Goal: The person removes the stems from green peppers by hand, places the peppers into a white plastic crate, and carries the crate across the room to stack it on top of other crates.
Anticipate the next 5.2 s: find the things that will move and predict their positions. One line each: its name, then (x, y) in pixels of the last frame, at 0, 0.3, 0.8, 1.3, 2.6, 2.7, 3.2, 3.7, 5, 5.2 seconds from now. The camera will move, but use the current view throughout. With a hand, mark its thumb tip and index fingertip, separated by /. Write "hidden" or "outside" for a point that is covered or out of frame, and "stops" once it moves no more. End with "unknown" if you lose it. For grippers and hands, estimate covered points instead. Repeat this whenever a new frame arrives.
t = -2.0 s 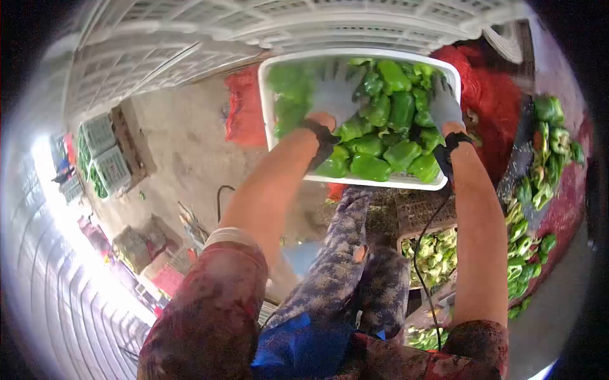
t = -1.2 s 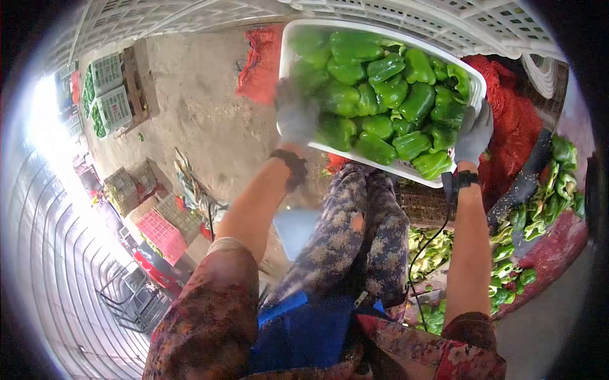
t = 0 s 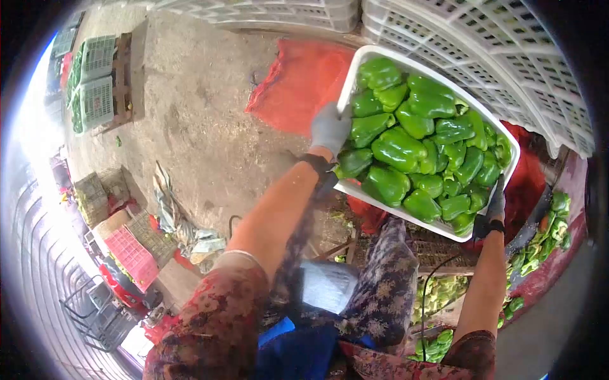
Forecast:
white plastic crate of whole green peppers: (423, 142) (414, 150) (333, 216) (130, 296) (74, 227) (75, 226) (65, 204) (62, 190) (54, 161) (55, 160)
left hand: (350, 107)/(339, 112) (331, 105)/(325, 107) (221, 205)/(226, 194) (134, 297)/(142, 289) (110, 292)/(117, 289) (111, 288)/(118, 286) (80, 253)/(86, 254) (73, 231)/(77, 230) (56, 184)/(58, 182) (55, 182)/(58, 181)
right hand: (501, 175)/(488, 180) (499, 202)/(484, 199) (492, 241)/(472, 224) unknown

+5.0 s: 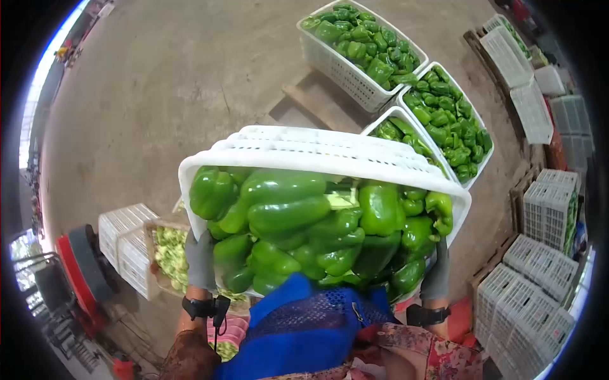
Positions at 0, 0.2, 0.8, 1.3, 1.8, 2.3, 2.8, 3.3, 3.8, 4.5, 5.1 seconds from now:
white plastic crate of whole green peppers: (322, 217) (314, 207) (277, 132) (276, 102) (263, 96) (245, 110) (249, 113) (259, 106) (259, 106) (252, 107) (244, 104)
white plastic crate of green peppers and pepper pieces: (400, 138) (400, 138) (400, 138) (400, 138) (400, 138) (400, 138) (400, 138) (378, 184) (376, 181) (374, 174) (374, 174)
left hand: (207, 229)/(209, 220) (200, 215)/(202, 208) (170, 163)/(174, 158) (185, 100)/(190, 102) (191, 81)/(194, 82) (186, 80)/(188, 81) (182, 82)/(182, 82) (315, 190)/(317, 197) (318, 197)/(319, 200) (227, 161)/(233, 158) (224, 153)/(232, 150)
right hand: (436, 242)/(434, 229) (424, 237)/(427, 223) (394, 138)/(387, 144) (348, 110)/(348, 94) (328, 112)/(334, 105) (322, 135)/(326, 135) (291, 116)/(309, 105) (354, 103)/(357, 100) (349, 110)/(353, 106) (335, 86)/(332, 79) (338, 98)/(340, 95)

